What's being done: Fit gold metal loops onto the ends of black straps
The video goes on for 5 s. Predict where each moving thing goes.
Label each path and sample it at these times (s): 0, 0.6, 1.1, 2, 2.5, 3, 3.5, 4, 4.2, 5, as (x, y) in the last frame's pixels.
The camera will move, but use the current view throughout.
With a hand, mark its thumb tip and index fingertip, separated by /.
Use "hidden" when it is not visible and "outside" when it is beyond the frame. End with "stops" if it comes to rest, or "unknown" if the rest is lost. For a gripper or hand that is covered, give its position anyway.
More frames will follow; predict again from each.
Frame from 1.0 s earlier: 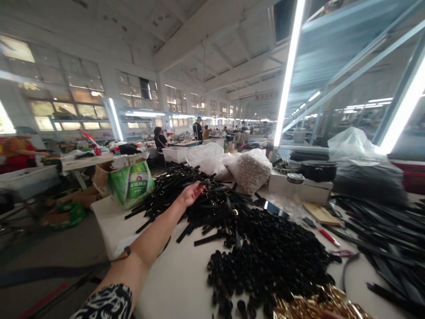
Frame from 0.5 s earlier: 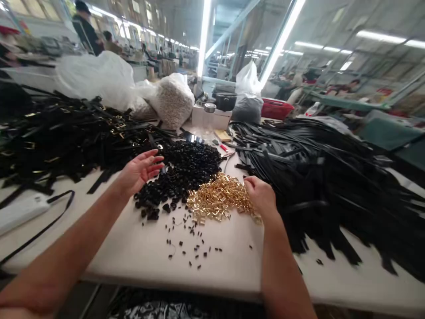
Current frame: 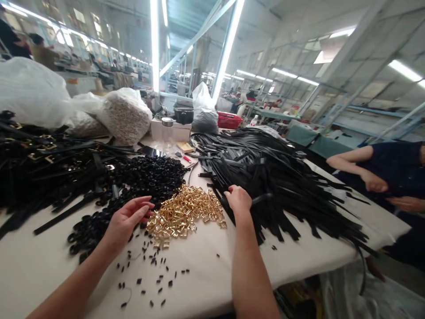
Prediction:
black strap: hidden hidden (188, 204) (173, 220) (181, 206) (172, 217) (178, 211) (177, 213) (175, 214) (172, 218)
left hand: (150, 208)/(150, 200) (156, 217)/(157, 210) (161, 219)/(163, 208) (159, 216)/(161, 208) (160, 226)/(159, 236) (159, 214)/(157, 222) (136, 200)/(136, 207) (146, 226)/(142, 226) (143, 224)/(141, 224) (144, 223)/(144, 222)
right hand: (226, 192)/(228, 191) (224, 205)/(224, 203) (190, 202)/(186, 197) (170, 221)/(169, 222) (178, 210)/(178, 211) (165, 220)/(166, 215) (172, 210)/(175, 215) (171, 213)/(174, 215) (170, 214)/(172, 218) (166, 218)/(170, 220)

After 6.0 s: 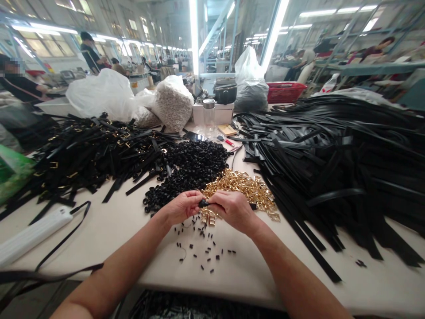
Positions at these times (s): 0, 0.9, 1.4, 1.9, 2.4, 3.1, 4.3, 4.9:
black strap: (216, 204) (215, 203) (222, 193) (221, 192) (218, 194) (215, 198) (211, 198) (205, 195)
left hand: (204, 197)/(201, 199) (208, 201)/(206, 189) (205, 210)/(203, 207) (204, 215)/(206, 216) (204, 197)/(204, 196) (207, 196)/(208, 191) (206, 197)/(203, 197) (204, 194)/(200, 194)
right hand: (208, 203)/(211, 206) (208, 205)/(213, 203) (218, 195)/(219, 197) (217, 193)/(218, 195) (216, 196)/(214, 199) (211, 200)/(209, 206) (209, 201)/(216, 211) (210, 200)/(216, 209)

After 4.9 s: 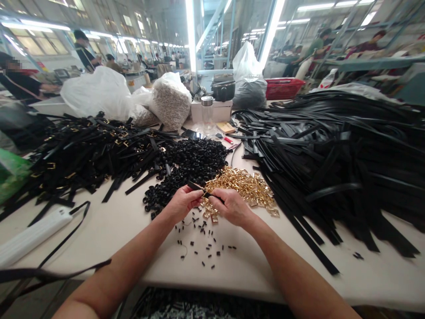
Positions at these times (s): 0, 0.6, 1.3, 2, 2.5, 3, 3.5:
black strap: (205, 192) (207, 194) (205, 205) (214, 180) (216, 167) (215, 163) (206, 169)
gold metal buckle: (205, 192) (209, 196) (212, 198) hidden hidden hidden hidden
left hand: (204, 192)/(200, 192) (207, 196)/(209, 192) (210, 204)/(210, 200) (208, 196)/(207, 196) (209, 195)/(209, 195) (181, 192)/(183, 194) (188, 198)/(190, 199)
right hand: (210, 198)/(216, 206) (211, 196)/(217, 204) (214, 195)/(222, 205) (205, 199)/(204, 194) (210, 191)/(203, 190) (219, 183)/(218, 192) (214, 188)/(216, 197)

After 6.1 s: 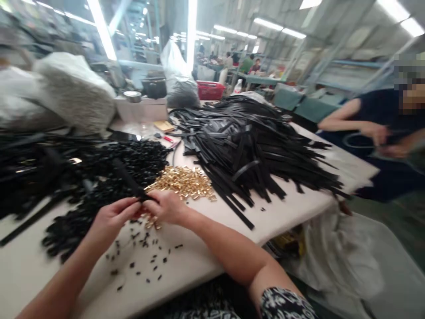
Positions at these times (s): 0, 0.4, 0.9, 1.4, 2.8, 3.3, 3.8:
black strap: (131, 183) (120, 195) (113, 196) (111, 197) hidden hidden hidden
left hand: (142, 205)/(141, 203) (131, 198)/(134, 196) unknown
right hand: (143, 206)/(143, 209) (146, 207)/(147, 214) (140, 212)/(143, 216) (143, 206)/(142, 204) (154, 193)/(151, 186) (187, 173)/(180, 165) (192, 170)/(190, 173)

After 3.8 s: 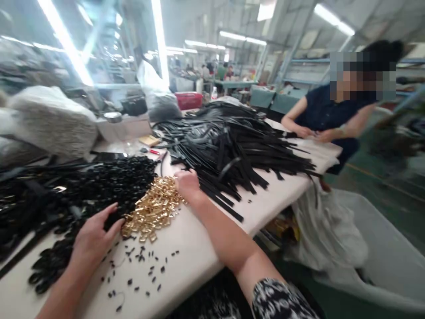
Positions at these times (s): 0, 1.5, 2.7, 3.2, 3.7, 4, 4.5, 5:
black strap: hidden (153, 199) (156, 194) (137, 216) (143, 215) (147, 217) (148, 210) (144, 210)
left hand: (117, 218)/(115, 203) (117, 214)/(118, 201) (140, 224)/(142, 221) (123, 214)/(127, 209) (124, 214)/(130, 203) (132, 220)/(136, 218) (125, 226)/(129, 229) (122, 214)/(126, 224)
right hand: (177, 176)/(175, 179) (163, 189)/(159, 195) (147, 186)/(148, 199) (141, 208)/(150, 215) (136, 220)/(140, 218) (142, 219)/(145, 220) (143, 214)/(146, 215) (139, 215)/(139, 213)

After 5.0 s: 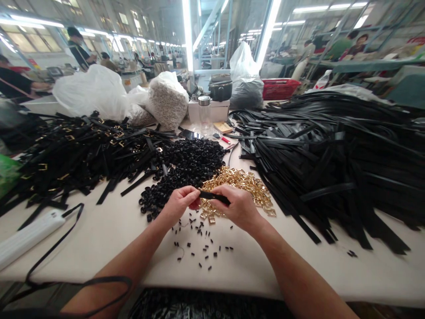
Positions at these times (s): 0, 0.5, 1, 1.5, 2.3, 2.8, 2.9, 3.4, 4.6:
black strap: (218, 198) (220, 199) (226, 193) (221, 197) stops
small black keeper loop: hidden hidden hidden (168, 215) (200, 187) (200, 191) (202, 190) (204, 191) hidden
left hand: (201, 192)/(200, 201) (201, 193)/(200, 199) (159, 183)/(158, 187) (163, 219)/(167, 216) (199, 190)/(198, 186) (202, 194)/(196, 194) (202, 193)/(197, 194) (203, 193)/(200, 189) (170, 193)/(171, 190)
right hand: (213, 199)/(213, 198) (214, 198)/(218, 204) (219, 192)/(224, 195) (214, 196)/(218, 199) (215, 194)/(217, 198) (213, 196)/(214, 199) (213, 195)/(214, 199) (212, 196)/(214, 200) (211, 198)/(214, 201)

